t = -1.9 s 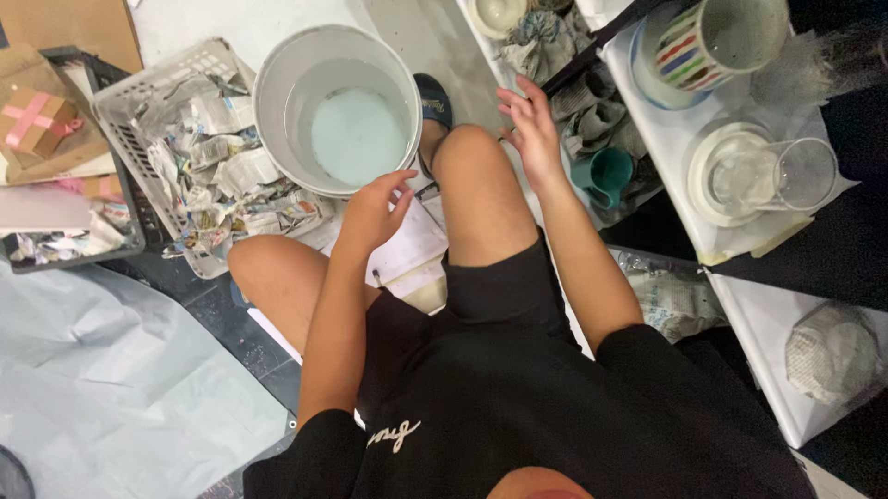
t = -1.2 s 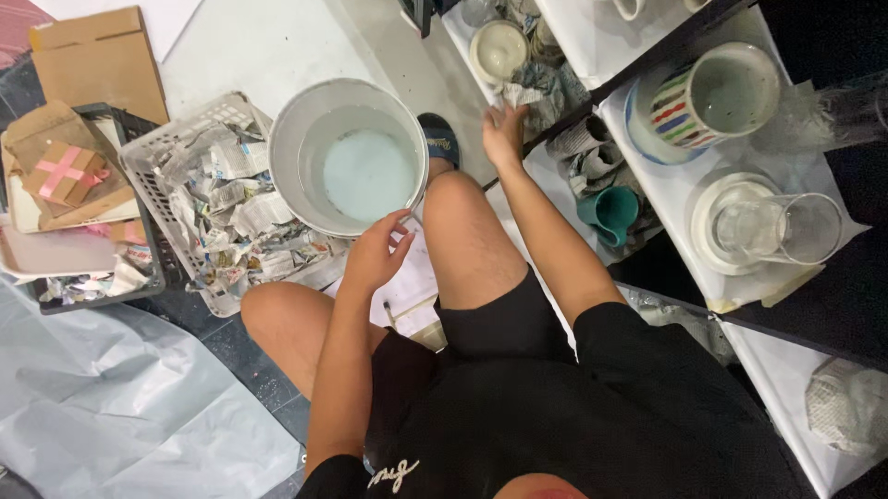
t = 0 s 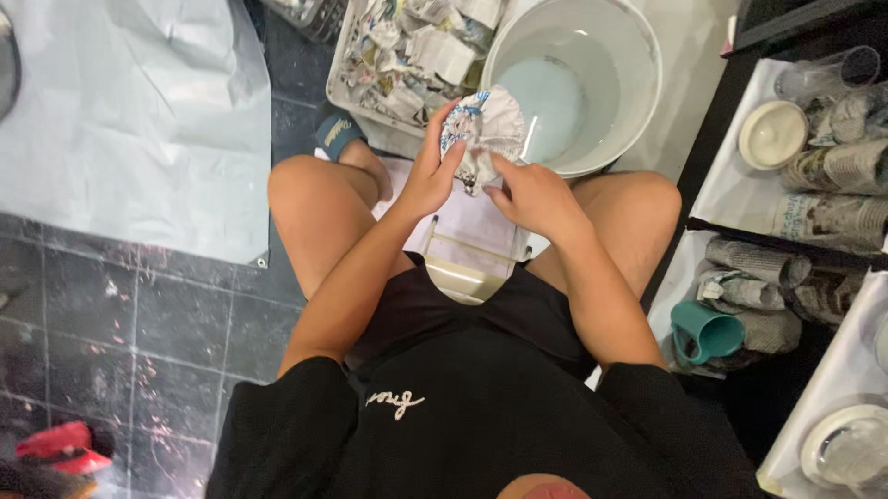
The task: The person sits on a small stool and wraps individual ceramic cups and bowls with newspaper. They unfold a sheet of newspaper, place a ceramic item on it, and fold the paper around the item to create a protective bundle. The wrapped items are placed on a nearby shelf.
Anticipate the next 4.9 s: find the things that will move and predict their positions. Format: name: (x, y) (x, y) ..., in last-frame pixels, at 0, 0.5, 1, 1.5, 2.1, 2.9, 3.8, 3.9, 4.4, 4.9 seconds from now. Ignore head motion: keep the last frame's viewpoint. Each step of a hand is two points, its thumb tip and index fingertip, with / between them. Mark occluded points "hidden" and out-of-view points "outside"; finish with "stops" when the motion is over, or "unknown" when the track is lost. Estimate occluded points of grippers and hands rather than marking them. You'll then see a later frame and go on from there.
newspaper sheet with blue headlines: (483, 134) (473, 144) (476, 134) (484, 123) (548, 133) (616, 137) (623, 128) (614, 124) (515, 163) (485, 164)
pale green ceramic bowl: hidden (468, 162) (460, 151) (480, 142) (535, 157) (772, 154) (796, 181) stops
left hand: (460, 143)/(454, 104) (455, 139)/(456, 106) (435, 121)/(431, 101) (458, 136)/(452, 98) (510, 146)/(517, 106) (563, 112)/(568, 87) (581, 104)/(586, 78) (572, 112)/(578, 71) (489, 168)/(482, 102) (462, 171)/(434, 102)
right hand: (487, 192)/(488, 160) (486, 184)/(488, 142) (528, 167)/(535, 144) (493, 182)/(484, 174) (556, 153)/(547, 151) (759, 118)/(751, 112) (729, 147)/(708, 138) (709, 136)/(696, 123) (552, 136)/(557, 105) (504, 148)/(507, 129)

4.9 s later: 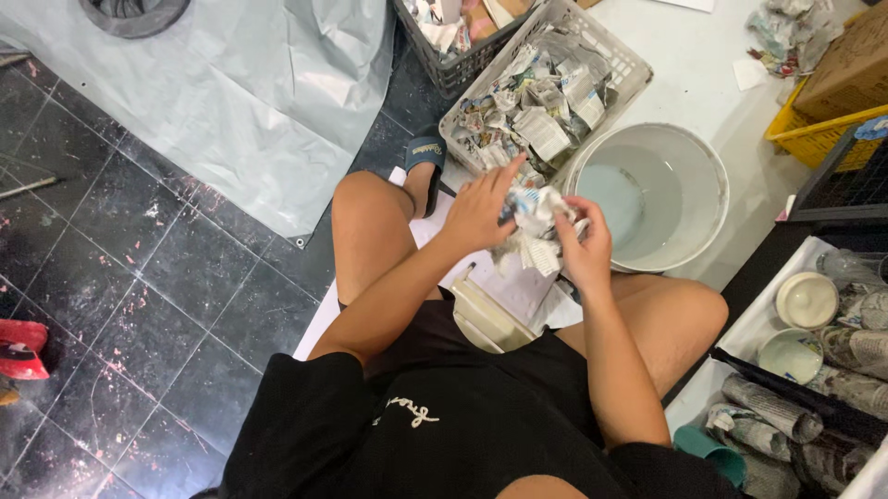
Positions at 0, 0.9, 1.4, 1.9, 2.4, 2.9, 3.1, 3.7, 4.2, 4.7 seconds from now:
newspaper sheet with blue headlines: (537, 222) (558, 218) (560, 222) (580, 216) (560, 208) (559, 202) (564, 209) (551, 219) (561, 214) (566, 195)
left hand: (512, 220)/(517, 153) (508, 195)/(524, 162) (525, 216)/(523, 146) (533, 232)/(536, 162) (489, 160)/(493, 151) (477, 151)/(482, 146) (504, 210)/(496, 139) (495, 189)/(503, 181) (487, 199)/(499, 185) (490, 179)/(490, 173)
right hand: (557, 215)/(565, 201) (611, 203)/(622, 197) (606, 209)/(612, 205) (644, 203)/(636, 194) (607, 211)/(625, 201) (629, 194)/(627, 192) (624, 195)/(621, 190) (626, 203)/(628, 202) (637, 201)/(639, 202) (631, 203)/(641, 202)

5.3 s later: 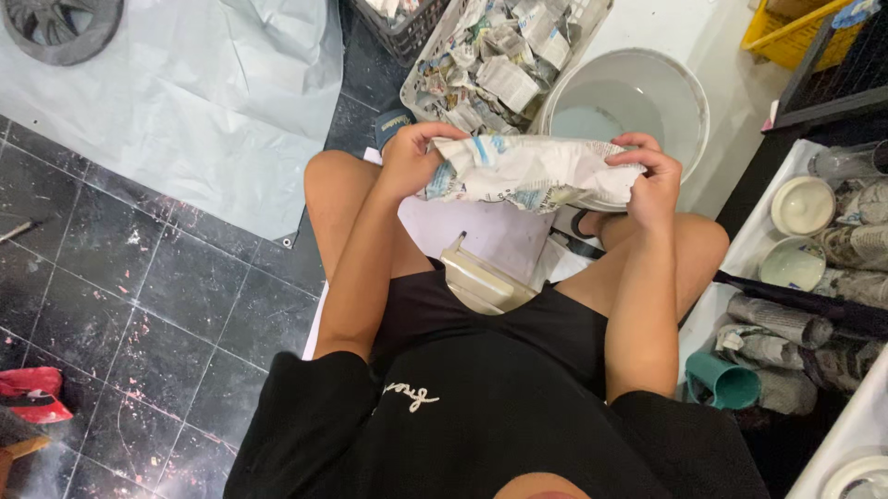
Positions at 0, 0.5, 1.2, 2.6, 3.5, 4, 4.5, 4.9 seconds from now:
newspaper sheet with blue headlines: (530, 171) (529, 163) (557, 164) (579, 163) (512, 145) (544, 146) (518, 199) (528, 165)
left hand: (454, 151)/(463, 140) (446, 133)/(450, 125) (486, 147)/(470, 139) (497, 160)/(500, 166) (437, 118)/(421, 101) (501, 187)/(530, 168) (490, 155)/(490, 126) (510, 167)/(511, 156)
right hand: (623, 176)/(611, 161) (609, 171)/(605, 166) (613, 159)/(622, 162) (643, 155)/(649, 166) (618, 175)/(596, 162) (525, 204)/(533, 150) (517, 199)/(528, 170) (527, 176)/(542, 154)

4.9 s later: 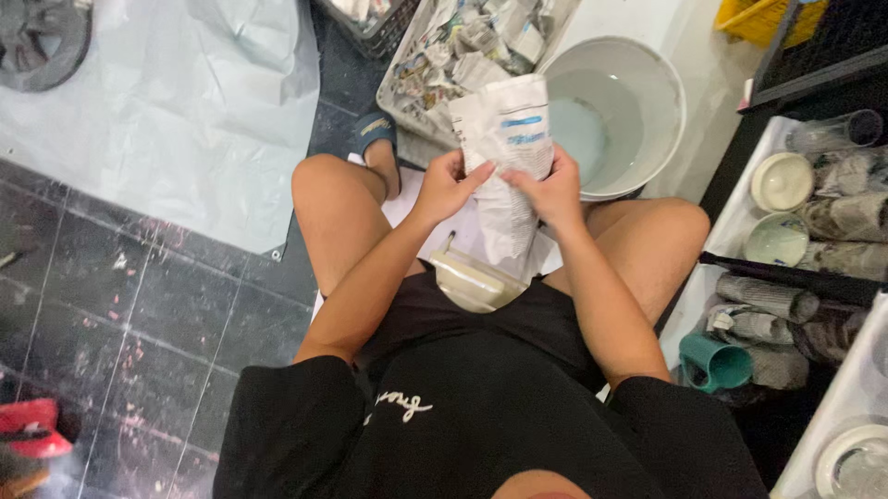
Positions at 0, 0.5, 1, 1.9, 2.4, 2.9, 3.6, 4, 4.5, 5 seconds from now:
newspaper sheet with blue headlines: (505, 164) (499, 161) (490, 153) (503, 140) (503, 160) (506, 165) (513, 180) (503, 155) (507, 147) (498, 184)
left hand: (487, 167)/(488, 156) (491, 160)/(493, 152) (482, 152)/(481, 145) (474, 143)/(475, 149) (481, 151)/(472, 158) (485, 160)/(483, 160) (487, 160)/(484, 161) (480, 168)/(483, 161) (490, 190)/(491, 176) (476, 165)/(479, 149)
right hand: (505, 175)/(519, 153) (521, 161)/(521, 150) (516, 168)/(514, 166) (531, 152)/(525, 152) (544, 144)/(540, 149) (556, 137)/(554, 139) (565, 123)/(565, 122) (518, 156)/(519, 146) (530, 149)/(529, 140) (527, 166)/(525, 150)

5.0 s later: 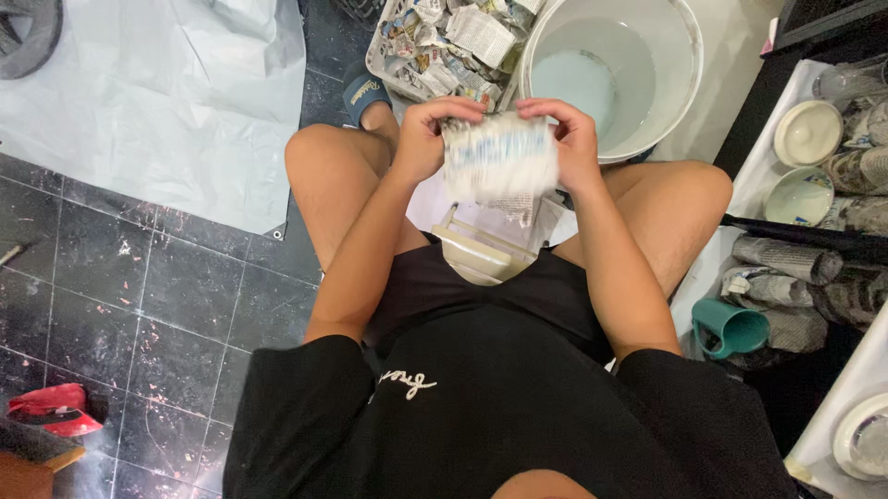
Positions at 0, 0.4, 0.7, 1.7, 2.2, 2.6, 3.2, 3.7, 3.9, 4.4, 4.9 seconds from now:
newspaper sheet with blue headlines: (499, 158) (500, 159) (498, 129) (495, 147) (504, 155) (514, 147) (513, 155) (490, 141) (492, 143) (493, 140) (496, 130)
left hand: (475, 139)/(477, 122) (470, 142)/(475, 138) (459, 119)/(469, 98) (480, 162)/(478, 148) (502, 158)/(505, 138) (504, 152)/(505, 133) (490, 162)/(510, 138) (481, 135)/(479, 122) (483, 132)/(479, 121) (484, 140)/(485, 129) (469, 130)/(495, 126)
right hand: (530, 136)/(527, 119) (539, 125)/(531, 106) (514, 132)/(518, 119) (545, 132)/(528, 125) (520, 141)/(516, 109) (528, 130)/(527, 119) (514, 152)/(510, 124) (508, 134)/(509, 124) (504, 144)/(509, 131) (509, 141)/(506, 129) (513, 133)/(509, 108)

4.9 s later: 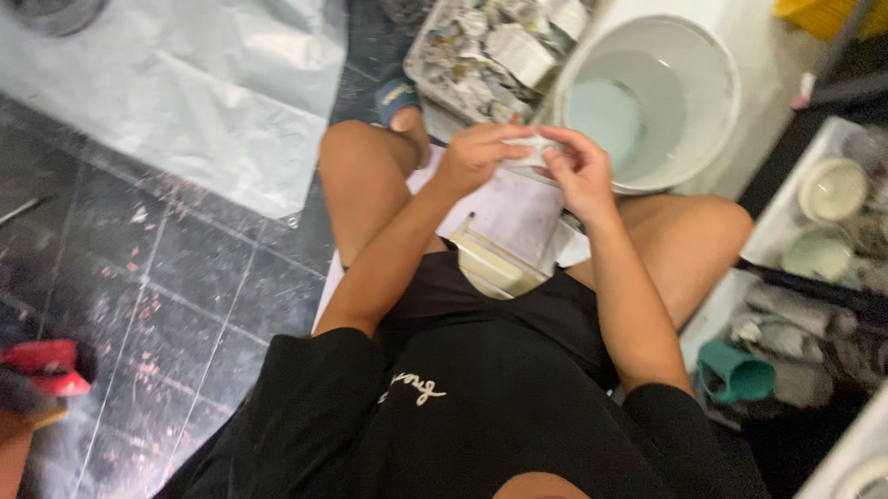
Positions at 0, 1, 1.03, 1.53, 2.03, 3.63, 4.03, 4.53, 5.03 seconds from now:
tall newspaper-wrapped cup: (869, 277) (869, 277) (869, 277) (869, 277) hidden hidden hidden outside (643, 228)
left hand: (502, 148)/(529, 147) (517, 157)/(520, 144) (517, 156)/(520, 142) (524, 180)/(540, 140) (579, 195)/(586, 187) (647, 213)/(677, 201) (644, 213)/(676, 199) (643, 199)/(671, 184) (564, 190)/(576, 194)
right hand: (545, 156)/(543, 131) (540, 155)/(533, 144) (540, 155)/(533, 143) (600, 60)/(618, 7) (630, 140)/(639, 105) unknown

